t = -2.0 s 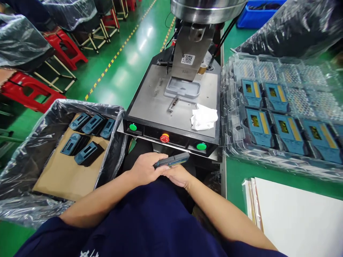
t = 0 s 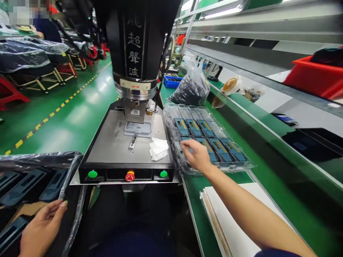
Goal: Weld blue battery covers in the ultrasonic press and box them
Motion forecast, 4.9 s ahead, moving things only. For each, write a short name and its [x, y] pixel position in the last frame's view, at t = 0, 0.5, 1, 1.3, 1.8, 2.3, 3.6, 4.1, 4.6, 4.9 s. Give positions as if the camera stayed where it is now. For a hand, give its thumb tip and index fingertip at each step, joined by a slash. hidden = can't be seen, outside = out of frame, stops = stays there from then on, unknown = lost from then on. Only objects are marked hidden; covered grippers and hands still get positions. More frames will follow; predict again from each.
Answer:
stack of blue battery covers: hidden outside [8, 232] [5, 240] outside [10, 244] [2, 192] [94, 142] [105, 141] [106, 141]
right hand: [185, 146]/[181, 144] [138, 219]/[134, 218] [139, 220]/[138, 216] [144, 215]/[142, 215] [143, 221]/[144, 216] [140, 219]/[141, 215] unknown

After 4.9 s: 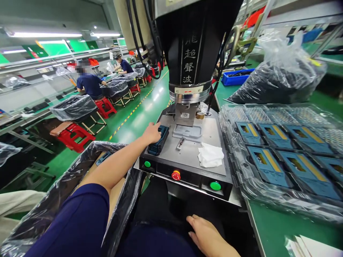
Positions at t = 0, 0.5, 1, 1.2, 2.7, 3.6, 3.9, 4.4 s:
blue battery cover: hidden [161, 135] [158, 148] [165, 178] [221, 236] [191, 221] [185, 212] [184, 206]
yellow translucent strip: hidden hidden hidden hidden hidden [217, 213] [197, 207] [197, 206]
left hand: [163, 133]/[160, 127] [167, 138]/[162, 127] [155, 140]/[166, 136] [163, 168]/[175, 165] [231, 227]/[230, 220] [181, 189]/[197, 203] [174, 182]/[191, 194] [172, 179]/[188, 190]
right hand: [194, 234]/[187, 219] [194, 235]/[188, 221] [193, 234]/[188, 223] [194, 240]/[189, 227] unknown

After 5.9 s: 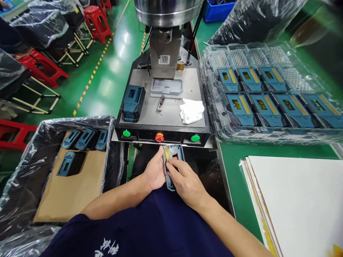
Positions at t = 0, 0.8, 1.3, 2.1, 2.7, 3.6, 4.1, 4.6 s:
blue battery cover: [174, 166] [171, 158] [184, 105] [169, 86] stops
yellow translucent strip: [168, 156] [163, 154] [175, 107] [164, 89] [160, 87] [163, 87] hidden hidden
left hand: [163, 147]/[179, 149] [155, 142]/[173, 143] [139, 147]/[154, 145] [115, 151]/[131, 147] [122, 148]/[132, 145] [142, 147]/[134, 133] [150, 148]/[144, 141] [163, 154]/[160, 147]
right hand: [172, 172]/[162, 164] [168, 178]/[179, 153] [190, 118]/[189, 99] [173, 89]/[174, 85] [164, 88]/[166, 91] [192, 139]/[192, 145] [190, 139]/[193, 147] [194, 139]/[195, 148]

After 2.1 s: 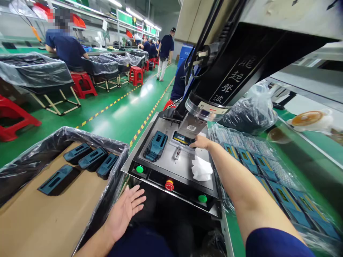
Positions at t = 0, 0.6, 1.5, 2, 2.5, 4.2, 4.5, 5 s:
blue battery cover: [183, 139] [181, 139] [183, 139] [183, 139] [183, 139] [183, 137] [187, 139] [179, 193]
yellow translucent strip: [181, 141] [179, 140] [182, 141] hidden hidden [181, 140] [184, 143] [179, 169]
left hand: [127, 185]/[139, 185] [134, 185]/[141, 183] [149, 189]/[146, 171] [158, 194]/[152, 182] [169, 206]/[167, 195] [146, 211]/[148, 203] [146, 211]/[148, 203] [168, 207]/[165, 183]
right hand: [189, 145]/[189, 141] [182, 142]/[182, 143] [198, 199]/[197, 204] [198, 198]/[199, 209] [203, 200]/[203, 211] [188, 141]/[188, 142] [192, 146]/[194, 147] [192, 199]/[194, 204]

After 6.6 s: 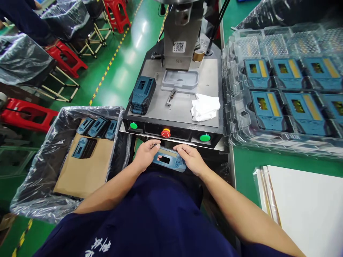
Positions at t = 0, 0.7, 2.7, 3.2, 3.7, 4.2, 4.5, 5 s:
blue battery cover: [169, 158] [233, 108] outside stops
yellow translucent strip: [168, 152] [234, 99] hidden outside stops
yellow translucent strip: hidden hidden hidden outside outside [309, 199] [218, 158] [177, 150]
right hand: [176, 149]/[173, 150] [254, 130]/[266, 106] outside outside outside [321, 184]/[326, 186] [234, 153]/[234, 151] [187, 153]/[187, 152]

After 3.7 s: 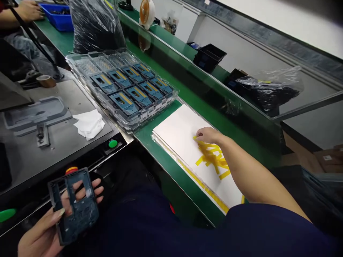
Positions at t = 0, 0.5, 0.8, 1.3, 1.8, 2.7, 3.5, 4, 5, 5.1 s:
blue battery cover: hidden [84, 204] [83, 202] [79, 201] [77, 198] [77, 198] [79, 197] [86, 194] [79, 193] [77, 193]
yellow translucent strip: [197, 141] [165, 134] [121, 152] [90, 177] [91, 176] [92, 181] [92, 171] [76, 183] [66, 195] [66, 195]
right hand: [198, 140]/[197, 139] [161, 125]/[164, 124] [123, 142]/[126, 140] [100, 172]/[101, 169] [99, 181]/[97, 174] [100, 179]/[99, 179] [100, 169]/[101, 171] [94, 184]/[79, 181] [89, 214]/[72, 181] [90, 215]/[69, 181]

